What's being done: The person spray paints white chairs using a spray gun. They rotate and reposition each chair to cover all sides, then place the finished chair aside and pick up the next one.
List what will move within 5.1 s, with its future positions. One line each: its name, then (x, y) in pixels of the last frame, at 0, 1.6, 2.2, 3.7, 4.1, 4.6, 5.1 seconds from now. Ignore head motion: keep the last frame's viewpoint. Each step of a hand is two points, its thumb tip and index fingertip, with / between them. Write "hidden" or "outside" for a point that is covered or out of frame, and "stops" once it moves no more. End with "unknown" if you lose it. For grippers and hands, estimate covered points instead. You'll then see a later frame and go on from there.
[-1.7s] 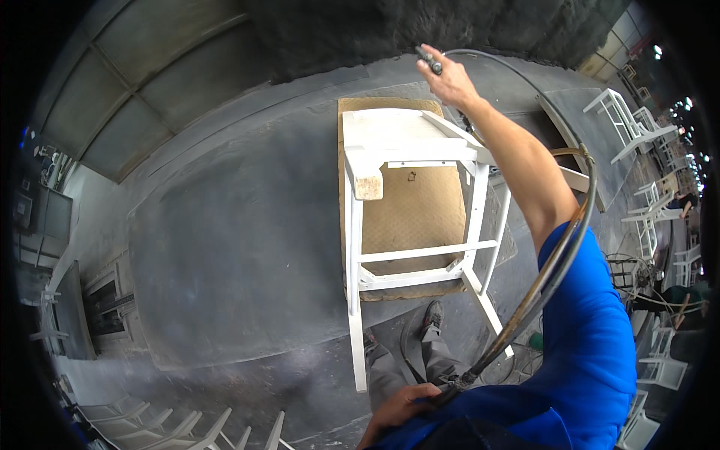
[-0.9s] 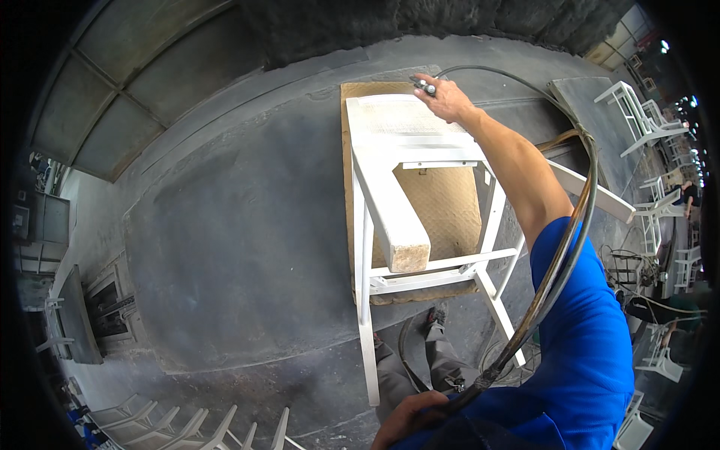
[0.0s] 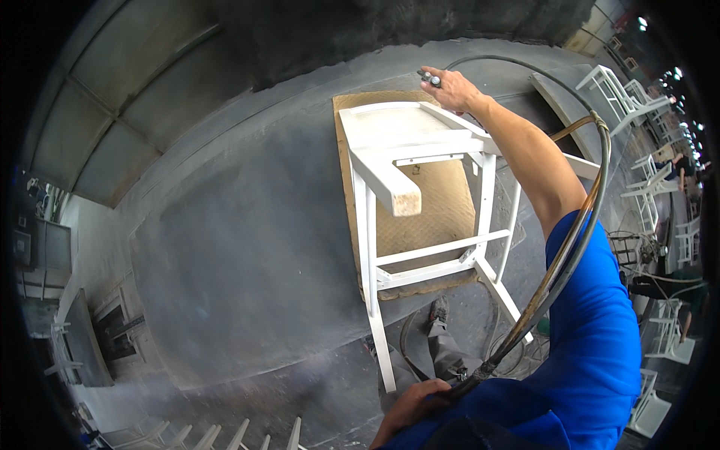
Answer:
metal spray gun: (430, 79) (547, 250) (566, 253) (602, 239) (581, 249) (578, 259) (593, 253)
black spray hose bundle: (495, 360) (489, 445) (485, 447) (577, 380) (589, 368) (591, 360) (591, 367)
left hand: (446, 402)/(452, 391) (436, 442)/(442, 434) (444, 441)/(448, 434) (547, 419)/(540, 411) (571, 401)/(566, 394) (577, 394)/(571, 386) (574, 398)/(566, 391)
right hand: (421, 83)/(425, 70) (535, 265)/(539, 214) (559, 262)/(569, 228) (602, 244)/(600, 222) (580, 255)/(577, 234) (578, 267)/(574, 248) (592, 258)/(591, 237)

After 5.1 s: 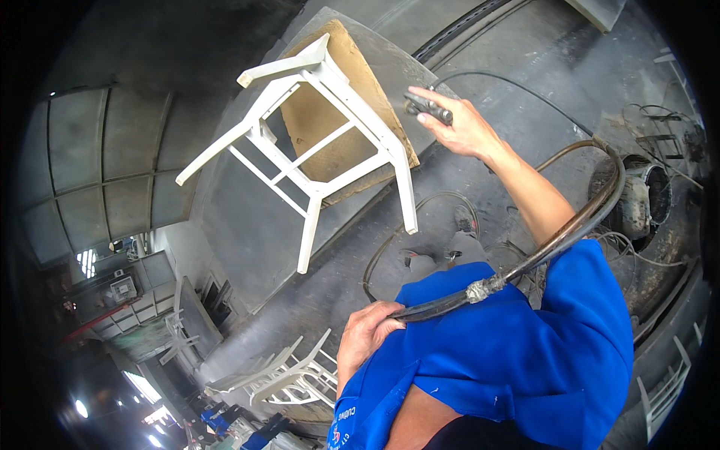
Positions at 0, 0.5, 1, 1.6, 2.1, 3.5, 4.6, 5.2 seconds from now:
metal spray gun: (428, 108) (459, 147) (407, 217) (342, 217) (304, 265) (355, 248) (241, 219) (245, 219)
black spray hose bundle: (483, 289) (498, 311) (491, 360) (417, 380) (353, 383) (361, 359) (238, 353) (228, 345)
left hand: (408, 323)/(400, 307) (407, 327)/(402, 309) (401, 334)/(399, 316) (352, 340)/(351, 325) (312, 349)/(311, 339) (307, 345)/(305, 333) (247, 327)/(246, 319) (243, 324)/(241, 317)
right hand: (420, 117)/(410, 90) (452, 161)/(442, 126) (406, 230)/(385, 191) (341, 229)/(325, 192) (304, 275)/(298, 248) (348, 254)/(350, 231) (242, 223)/(235, 206) (247, 223)/(241, 209)

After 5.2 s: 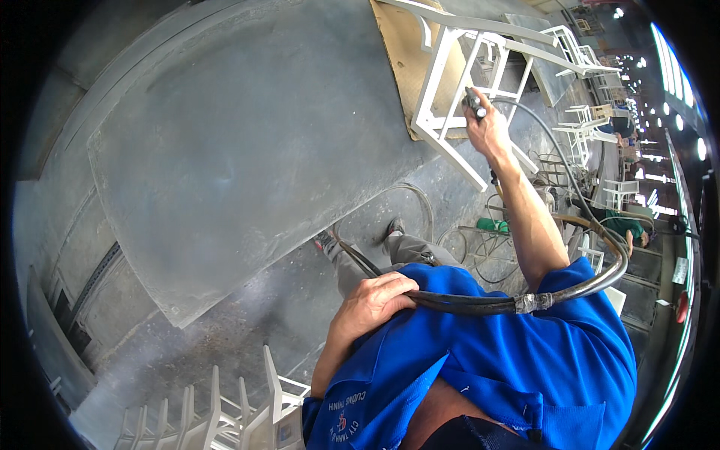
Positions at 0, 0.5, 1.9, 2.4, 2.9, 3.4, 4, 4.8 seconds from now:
metal spray gun: (475, 105) (479, 95) (552, 157) (551, 157) (574, 160) (565, 141) (570, 102) (527, 172)
black spray hose bundle: (532, 301) (525, 310) (515, 342) (532, 310) (543, 299) (539, 282) (538, 257) (550, 269)
left hand: (415, 304)/(415, 287) (407, 309)/(409, 292) (438, 314)/(441, 300) (470, 301)/(477, 285) (505, 290)/(512, 276) (501, 277)/(505, 262) (516, 275)/(514, 263) (536, 271)/(533, 258)
right hand: (466, 110)/(465, 89) (469, 100)/(474, 79) (543, 162)/(558, 135) (543, 162)/(549, 143) (570, 159)/(577, 146) (562, 144)/(564, 130) (569, 103)/(575, 94) (525, 173)/(530, 162)

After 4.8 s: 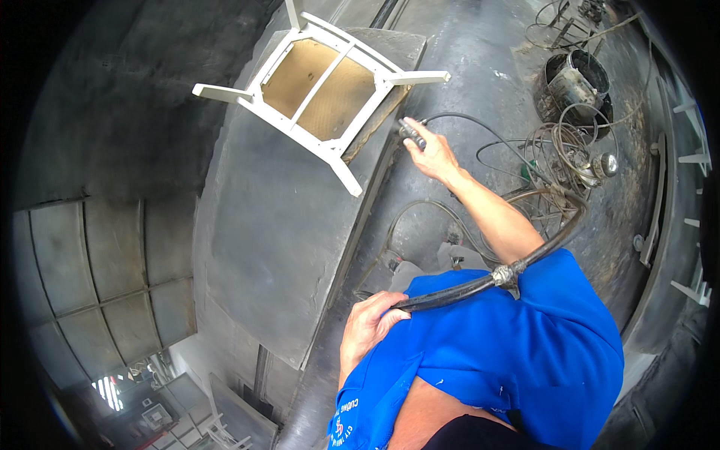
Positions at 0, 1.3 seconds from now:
black spray hose bundle: (505, 274) (536, 427)
left hand: (413, 316)/(406, 296) (522, 416)/(535, 411)

